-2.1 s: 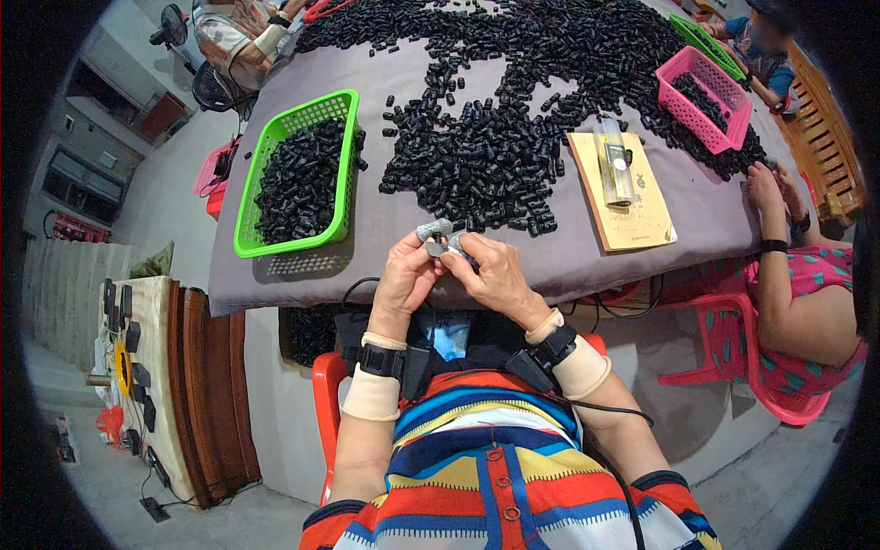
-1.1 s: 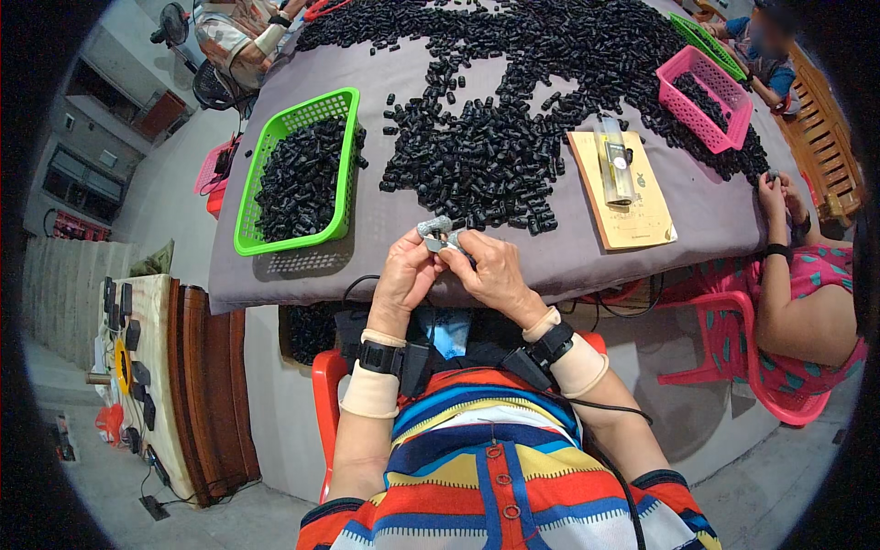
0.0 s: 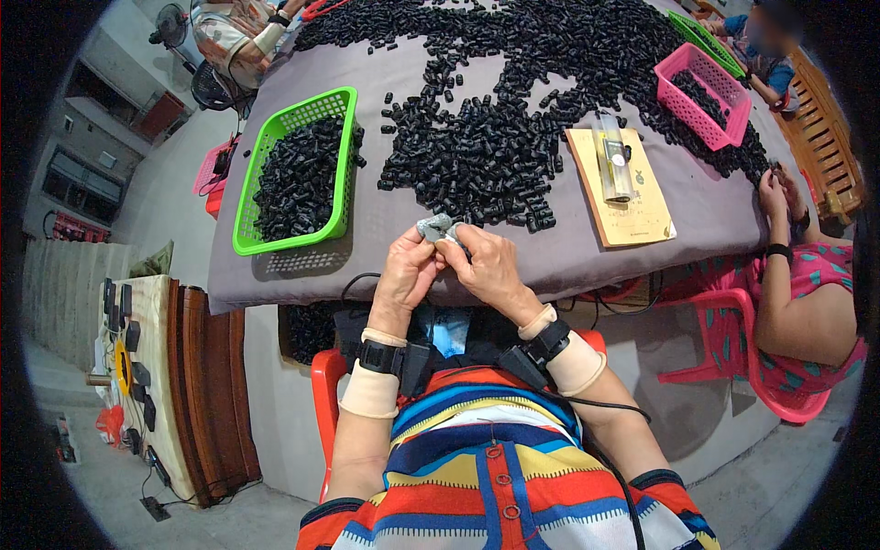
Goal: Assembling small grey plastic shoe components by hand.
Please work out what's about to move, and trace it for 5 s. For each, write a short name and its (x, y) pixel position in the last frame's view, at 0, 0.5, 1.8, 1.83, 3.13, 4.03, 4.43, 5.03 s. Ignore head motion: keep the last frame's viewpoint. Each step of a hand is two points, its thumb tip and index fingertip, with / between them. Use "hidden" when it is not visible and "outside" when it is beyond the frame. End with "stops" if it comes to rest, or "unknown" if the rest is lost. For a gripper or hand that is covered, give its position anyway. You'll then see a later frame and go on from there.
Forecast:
small blue-handled trimming knife: (451, 235) (451, 241) (464, 236) (465, 234) hidden (479, 225) (468, 230) (455, 237)
small black plastic part: hidden hidden hidden hidden (471, 214) (452, 226) (457, 233) (440, 226)
right hand: (444, 244)/(457, 248) (446, 250)/(459, 252) (458, 240)/(467, 244) (464, 238)/(471, 243) (520, 192)/(516, 220) (483, 212)/(488, 230) (467, 226)/(477, 238) (457, 244)/(470, 247)

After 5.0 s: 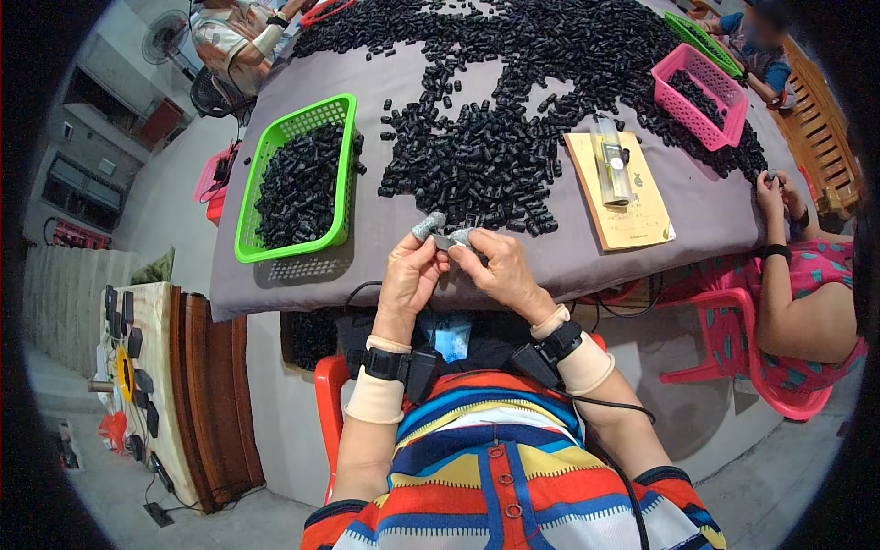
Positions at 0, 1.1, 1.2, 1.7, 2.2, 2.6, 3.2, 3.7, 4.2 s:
small blue-handled trimming knife: (455, 243) (465, 247) (468, 245) (472, 236) (450, 251) (449, 250) stops

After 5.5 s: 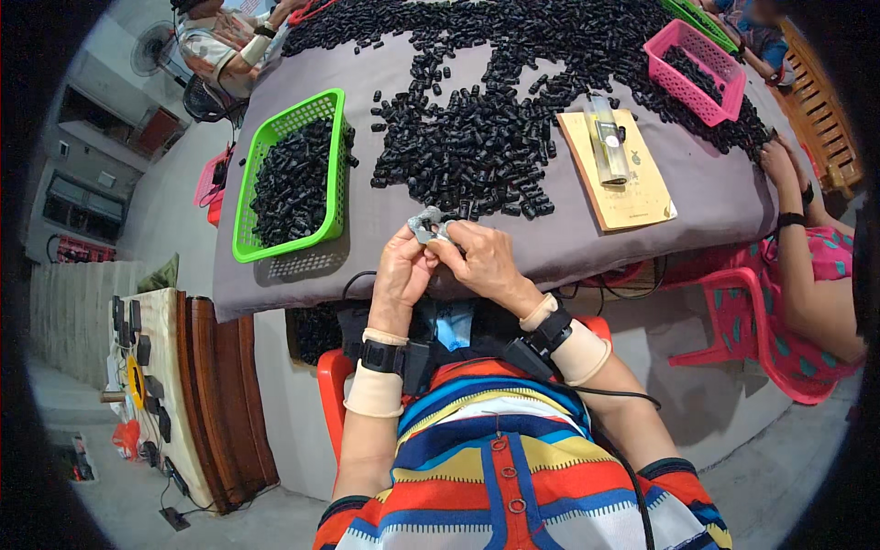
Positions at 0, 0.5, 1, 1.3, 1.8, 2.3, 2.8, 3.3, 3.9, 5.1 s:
small blue-handled trimming knife: (440, 235) (440, 236) (440, 233) hidden hidden hidden hidden (468, 218) (463, 221) (470, 223)
small black plastic part: (429, 227) (431, 227) (429, 224) (400, 220) hidden hidden hidden hidden hidden hidden
small black plastic part: hidden hidden hidden hidden hidden (479, 209) (480, 217) (446, 224) (438, 225) (451, 225)
left hand: (424, 231)/(430, 214) (425, 232)/(432, 217) (426, 231)/(430, 215) (393, 220)/(394, 204) (414, 208)/(418, 196) (479, 214)/(471, 208) (474, 227)/(469, 217) (440, 222)/(446, 210) (430, 225)/(434, 206) (448, 231)/(453, 215)
right hand: (436, 243)/(452, 244) (436, 243)/(452, 245) (436, 239)/(452, 243) (465, 220)/(475, 230) (497, 188)/(500, 213) (502, 186)/(500, 209) (492, 190)/(493, 209) (474, 205)/(485, 218) (467, 213)/(482, 227) (475, 199)/(466, 223)

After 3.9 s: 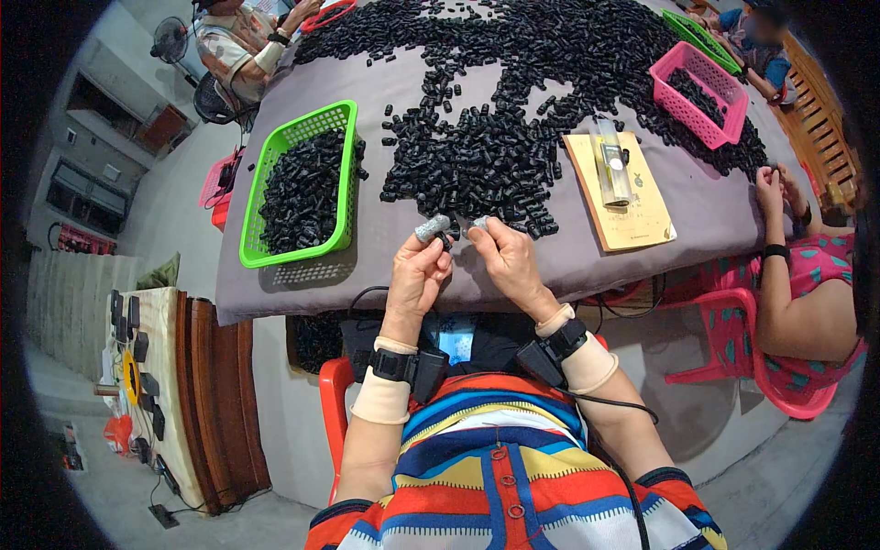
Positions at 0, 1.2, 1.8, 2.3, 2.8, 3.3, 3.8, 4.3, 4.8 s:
small blue-handled trimming knife: (470, 238) (477, 240) (475, 235) (474, 237) (453, 251) stops
left hand: (438, 241)/(442, 222) (455, 247)/(460, 231) (448, 243)/(452, 227) (440, 242)/(445, 227) (431, 244)/(437, 227) (433, 248)/(440, 229) stops
right hand: (474, 230)/(488, 244) (482, 217)/(472, 240) (482, 219)/(472, 235) (478, 225)/(472, 240) (454, 256)/(472, 261) stops

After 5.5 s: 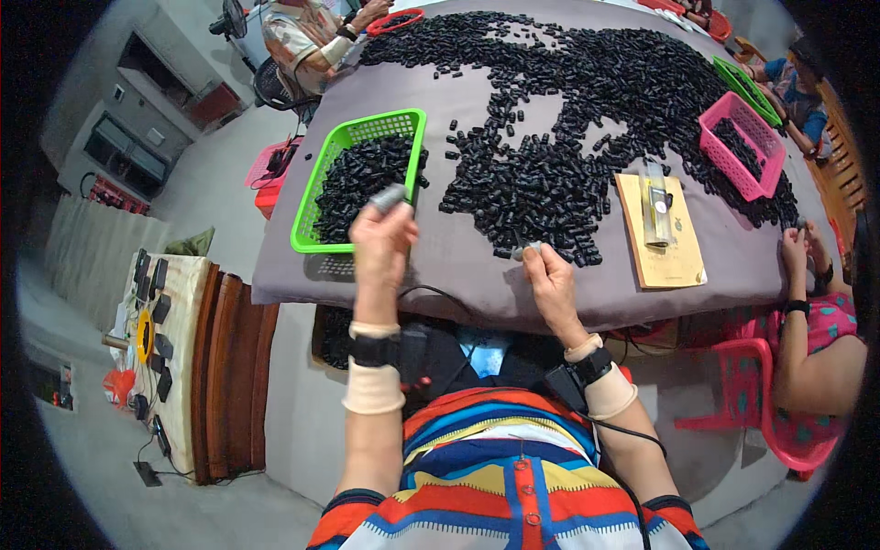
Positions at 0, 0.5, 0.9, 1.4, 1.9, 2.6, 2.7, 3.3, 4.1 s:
small blue-handled trimming knife: hidden hidden (520, 254) (537, 257) (518, 254) (501, 267) stops
left hand: (413, 208)/(407, 194) (499, 252)/(500, 239) (501, 264)/(501, 244) (506, 259)/(507, 245) (486, 250)/(493, 244) (482, 257)/(489, 243) stops
right hand: (528, 251)/(534, 268) (532, 246)/(534, 266) (523, 248)/(530, 263) (515, 257)/(524, 260) (515, 255)/(522, 264) (504, 271)/(515, 277) stops

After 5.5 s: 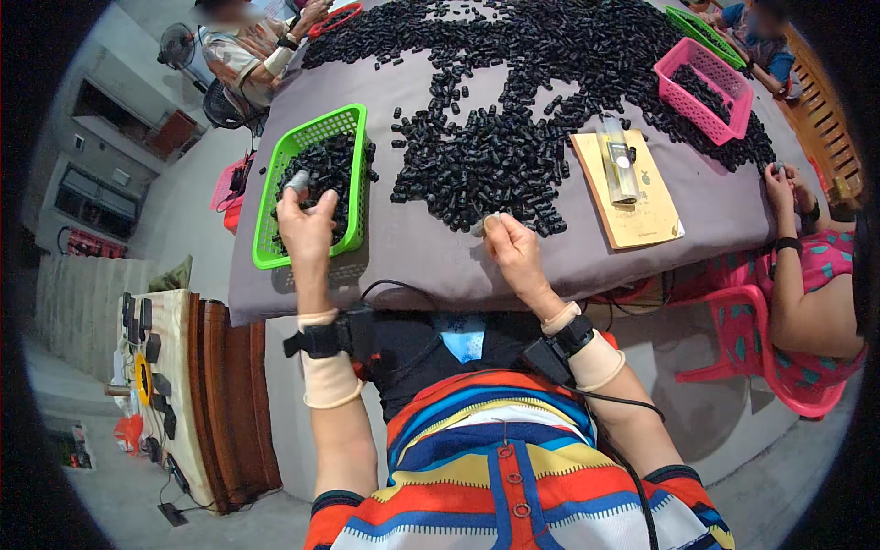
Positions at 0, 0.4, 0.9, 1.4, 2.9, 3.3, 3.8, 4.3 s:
small blue-handled trimming knife: hidden (519, 221) (523, 227) (517, 225) (506, 225) (497, 235) (494, 233) (468, 239)
small black plastic part: hidden hidden (496, 223) (495, 231) (476, 232) (464, 231) (458, 230) (457, 229)
left hand: (331, 192)/(311, 178) (390, 205)/(388, 187) (497, 224)/(486, 221) (490, 241)/(486, 232) (482, 239)/(478, 219) (460, 232)/(461, 214) (452, 233)/(453, 215) (445, 232)/(453, 215)
right hand: (486, 219)/(486, 240) (527, 197)/(510, 216) (530, 197)/(519, 220) (522, 200)/(515, 226) (486, 229)/(497, 227) (477, 237)/(492, 233) (480, 233)/(494, 238) (472, 245)/(485, 246)

